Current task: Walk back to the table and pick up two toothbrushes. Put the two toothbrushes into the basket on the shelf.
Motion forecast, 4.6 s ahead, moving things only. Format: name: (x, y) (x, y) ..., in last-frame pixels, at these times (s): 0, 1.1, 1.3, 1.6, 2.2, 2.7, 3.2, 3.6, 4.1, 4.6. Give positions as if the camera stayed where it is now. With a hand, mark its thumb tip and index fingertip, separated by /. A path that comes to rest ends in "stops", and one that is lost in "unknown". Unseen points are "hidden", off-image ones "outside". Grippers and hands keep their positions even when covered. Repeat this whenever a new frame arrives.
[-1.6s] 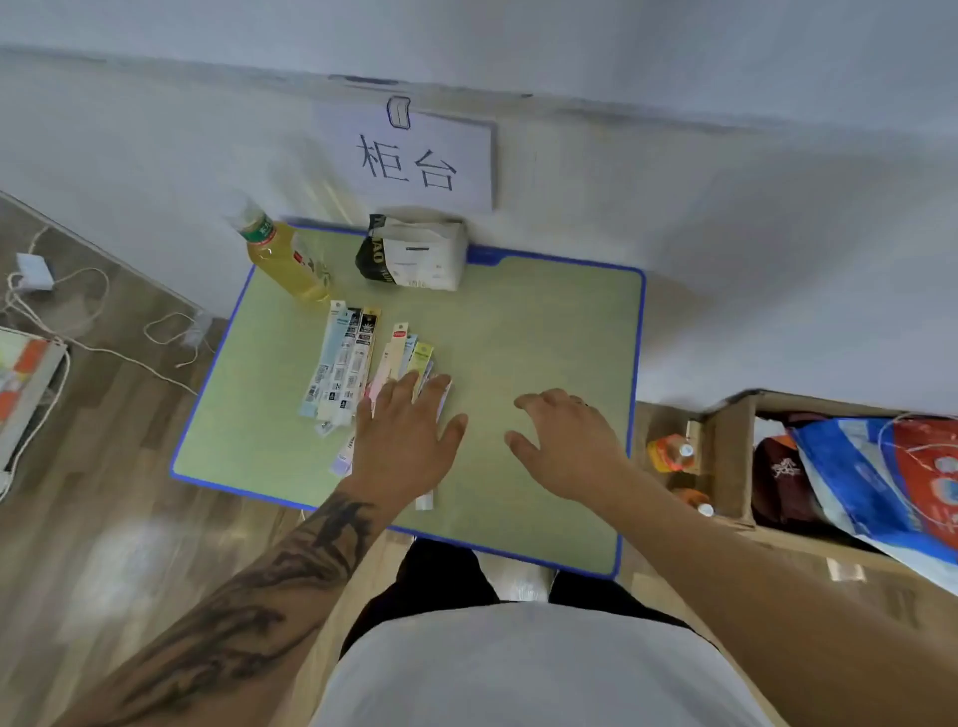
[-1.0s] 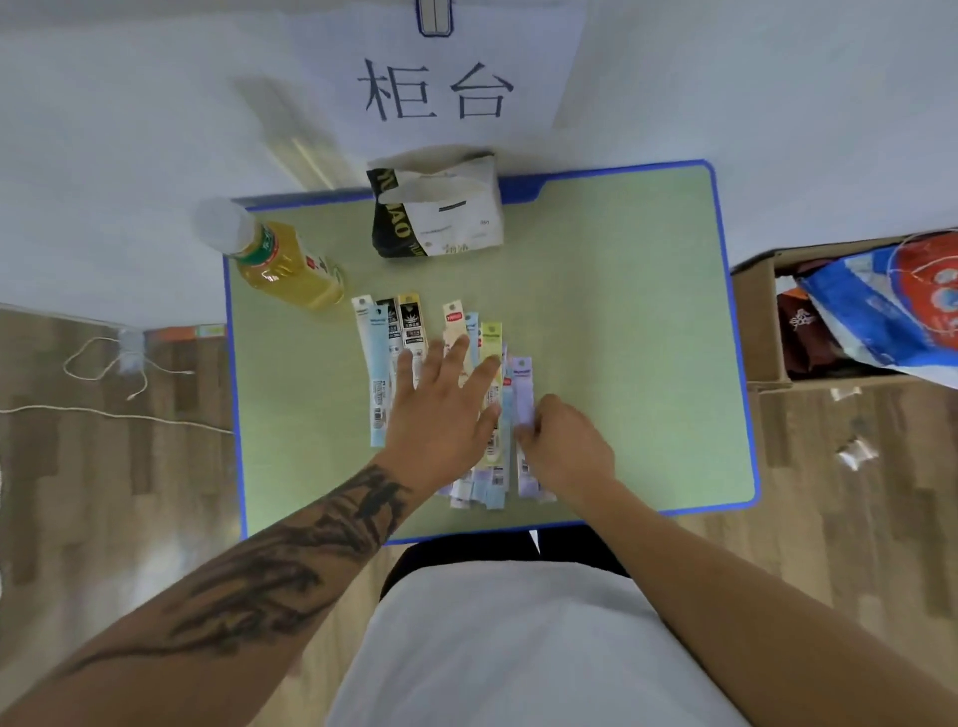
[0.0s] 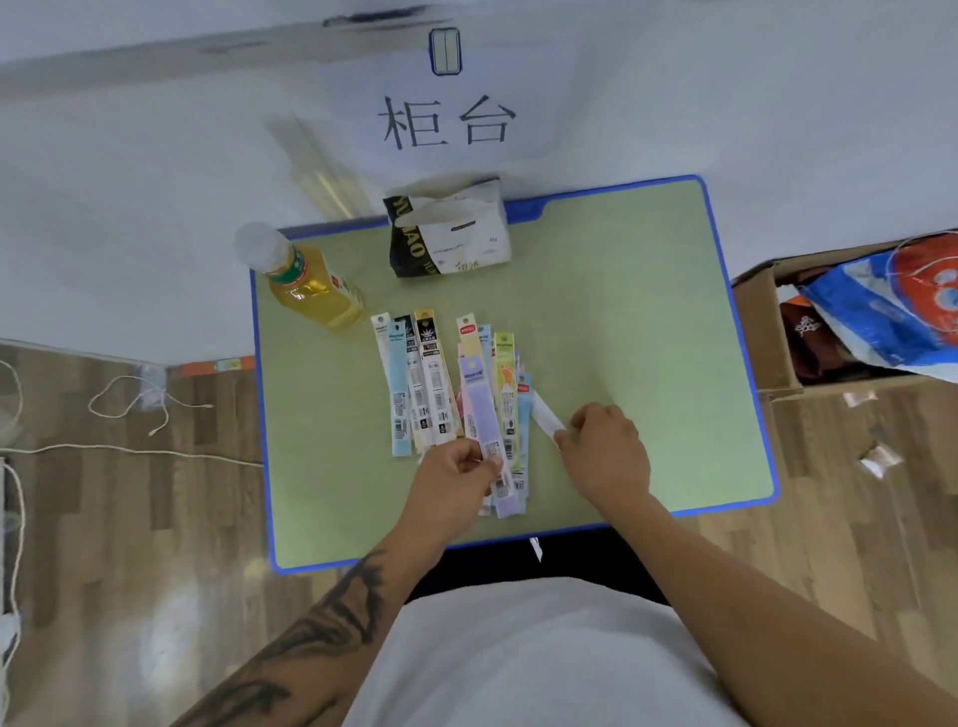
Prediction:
purple toothbrush pack: (488, 435) outside outside outside outside outside hidden hidden hidden hidden
white toothbrush pack: (554, 429) outside outside outside outside outside hidden hidden hidden hidden
left hand: (497, 458)/(494, 479) outside outside outside outside outside unknown
right hand: (562, 432)/(576, 431) outside outside outside outside outside unknown

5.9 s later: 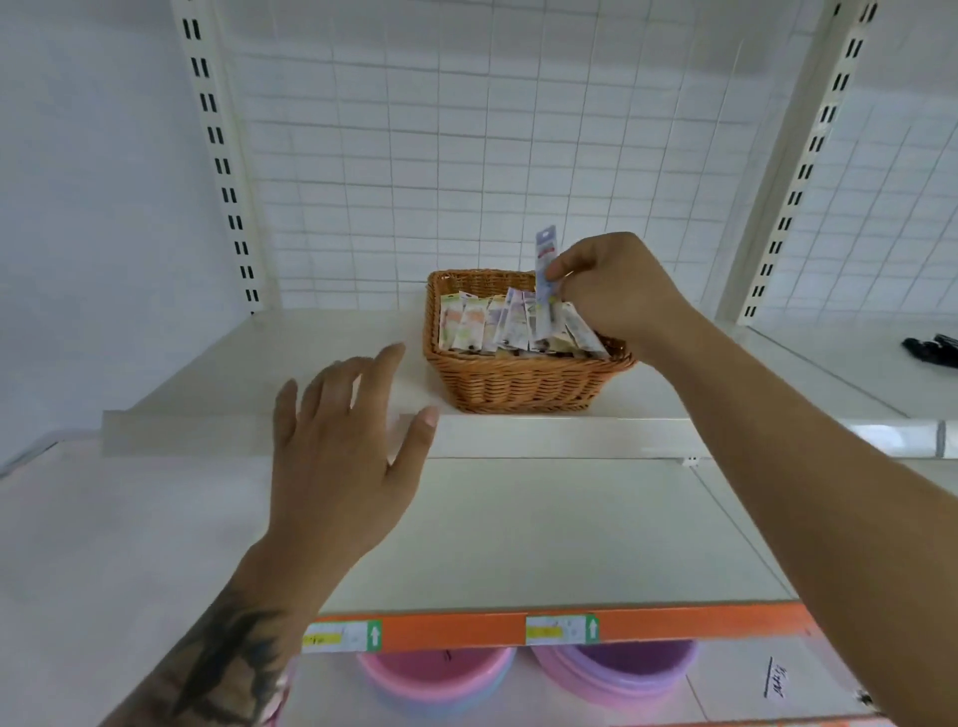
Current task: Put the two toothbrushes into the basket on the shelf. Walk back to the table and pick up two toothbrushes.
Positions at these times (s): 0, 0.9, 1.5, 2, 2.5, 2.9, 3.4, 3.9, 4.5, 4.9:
purple toothbrush pack: (543, 285) (519, 326) hidden hidden hidden hidden hidden hidden hidden hidden
left hand: (420, 406)/(392, 360) (409, 485)/(396, 414) outside unknown
right hand: (571, 286)/(541, 285) (533, 393)/(536, 366) outside unknown

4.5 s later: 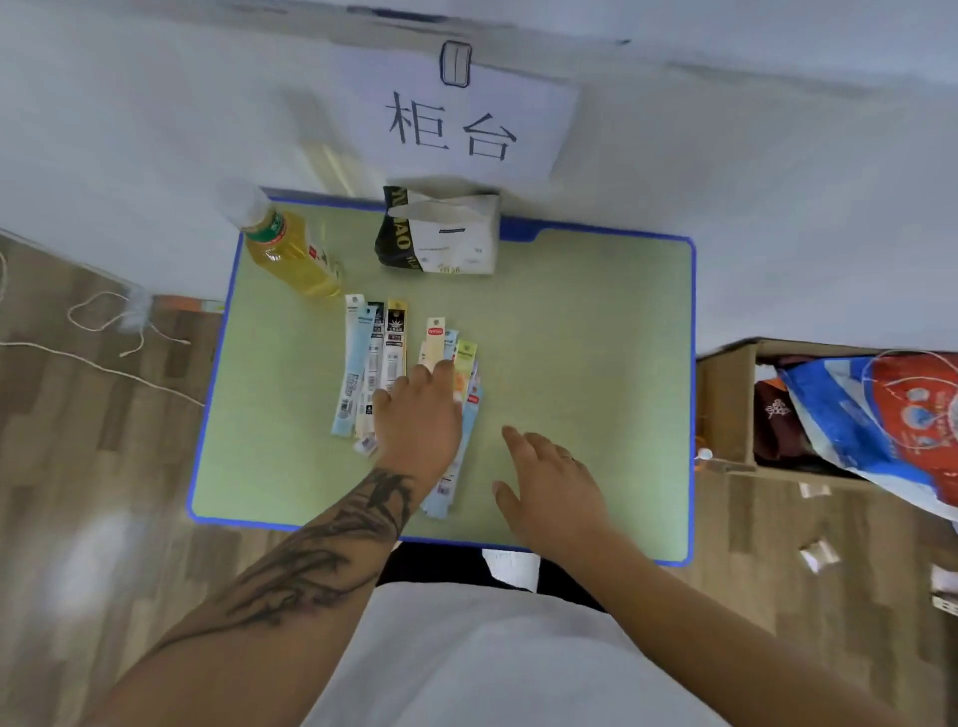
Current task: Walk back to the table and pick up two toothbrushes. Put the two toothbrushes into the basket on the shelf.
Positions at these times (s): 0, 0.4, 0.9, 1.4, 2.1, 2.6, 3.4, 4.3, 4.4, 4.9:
green toothbrush pack with orange footprint: (460, 384) (460, 384) (423, 412) (427, 420) (698, 599) outside outside hidden hidden hidden
blue toothbrush pack with red logo: (457, 450) (457, 450) (450, 454) (471, 455) (749, 681) outside outside hidden hidden hidden
left hand: (457, 401)/(443, 367) (449, 404)/(443, 392) (420, 410)/(410, 408) (424, 417)/(415, 419) (714, 614)/(729, 622) outside outside unknown
right hand: (500, 480)/(511, 424) (471, 476)/(486, 433) (447, 431)/(470, 442) (471, 433)/(483, 444) (767, 653)/(759, 677) outside outside unknown

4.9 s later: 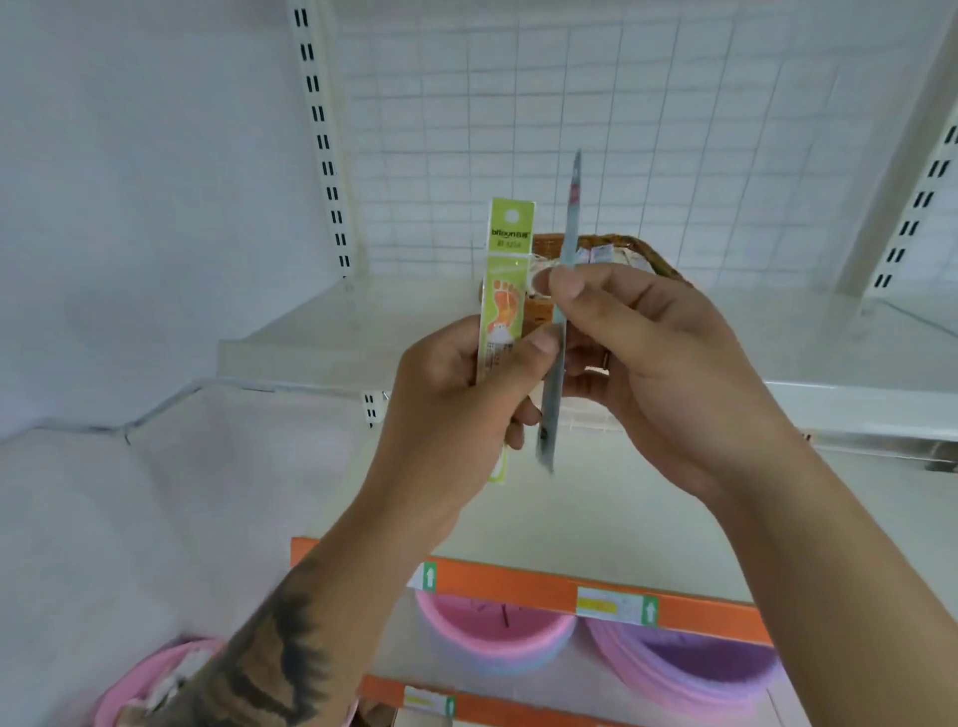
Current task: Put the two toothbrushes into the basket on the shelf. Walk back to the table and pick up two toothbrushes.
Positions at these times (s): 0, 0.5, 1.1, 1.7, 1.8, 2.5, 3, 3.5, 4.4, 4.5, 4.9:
green toothbrush pack with orange footprint: (501, 337) (500, 230) (461, 231) (494, 173) (492, 163) (546, 272) (550, 275) (550, 275) hidden hidden hidden
blue toothbrush pack with red logo: (561, 312) (584, 195) (583, 281) hidden hidden hidden (583, 267) (583, 267) hidden hidden hidden
left hand: (545, 339)/(552, 359) (534, 215)/(546, 236) (477, 206)/(496, 222) (494, 171)/(519, 174) (492, 154)/(521, 164) (452, 371)/(449, 364) (449, 383)/(443, 357) (432, 540)/(412, 455) unknown
right hand: (556, 283)/(540, 322) (601, 186)/(588, 166) (587, 245)/(581, 248) (501, 232)/(490, 209) (501, 220)/(487, 194) (572, 265)/(558, 266) (533, 296)/(562, 273) (554, 439)/(573, 360) unknown

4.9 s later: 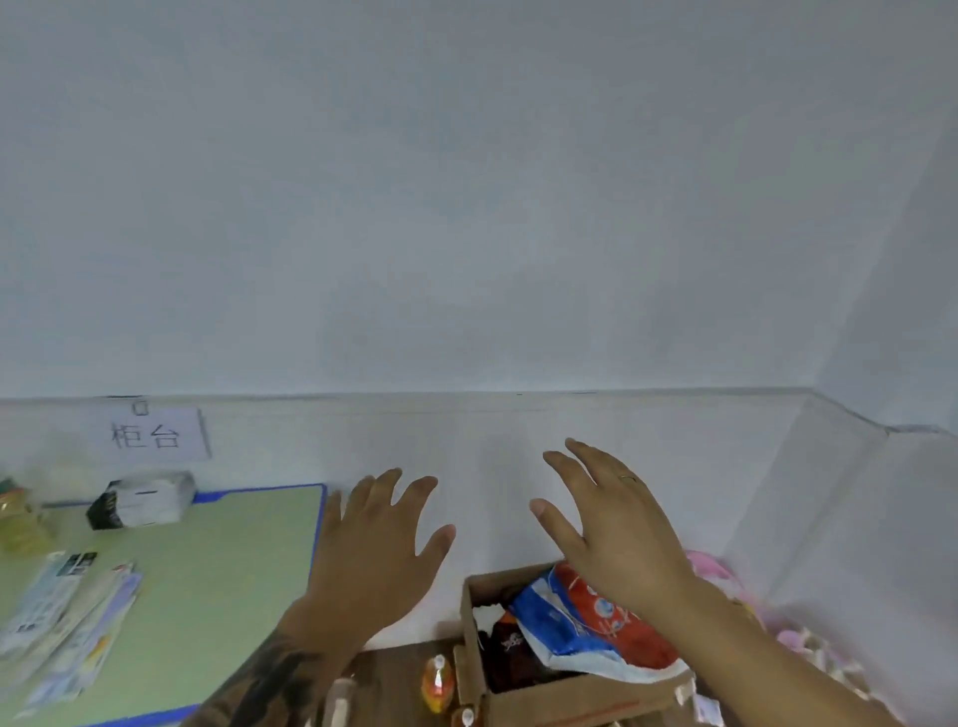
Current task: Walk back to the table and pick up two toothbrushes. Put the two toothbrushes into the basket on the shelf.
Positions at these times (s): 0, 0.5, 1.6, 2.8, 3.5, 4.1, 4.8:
cream toothbrush pack with red logo: (67, 627) (67, 627) (67, 627) (41, 627) (10, 656) (235, 630) outside
pale blue toothbrush pack: hidden hidden (107, 615) (107, 615) (107, 600) (245, 623) outside
left hand: (451, 519)/(432, 467) (244, 519)/(231, 481) (43, 591)/(44, 578) (27, 609)/(16, 623) outside (203, 641)/(208, 639) outside
right hand: (543, 499)/(548, 459) (310, 474)/(323, 439) (104, 598)/(130, 603) (13, 627)/(9, 652) (78, 613)/(82, 625) (216, 637)/(223, 657) outside

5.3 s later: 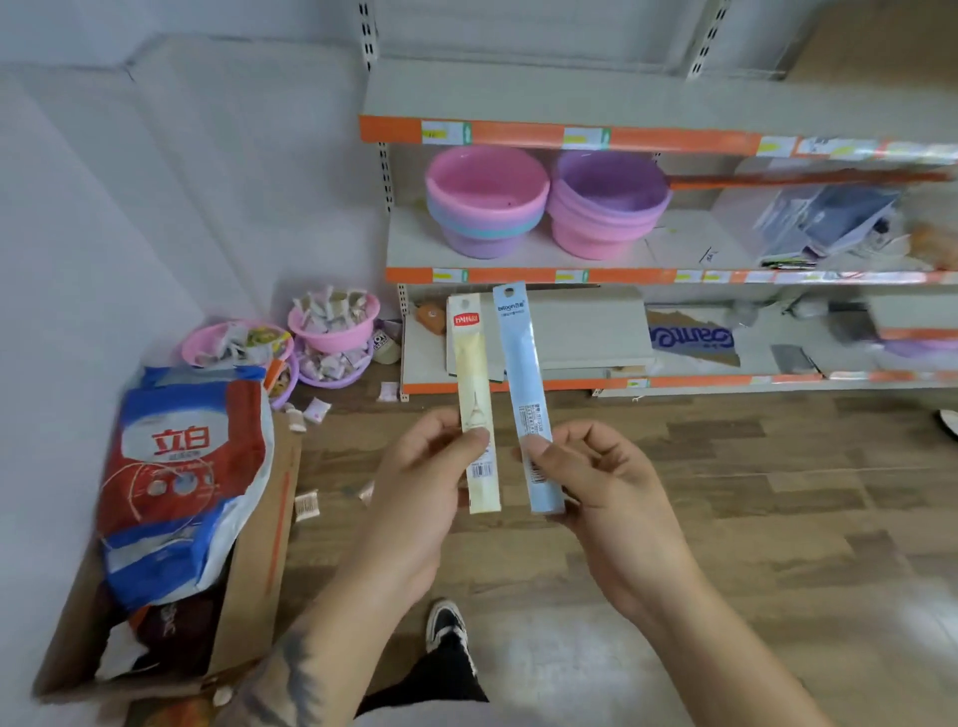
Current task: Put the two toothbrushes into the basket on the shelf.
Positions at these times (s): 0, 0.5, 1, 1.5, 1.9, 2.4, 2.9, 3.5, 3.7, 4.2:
cream toothbrush pack with red logo: (474, 402) (490, 209) outside outside outside outside outside outside outside outside
pale blue toothbrush pack: (528, 397) (524, 218) outside outside outside outside stops
left hand: (481, 434)/(492, 424) (500, 236)/(506, 236) outside outside outside outside outside outside outside outside
right hand: (529, 446)/(543, 455) (530, 248)/(528, 252) outside outside outside outside outside outside outside outside

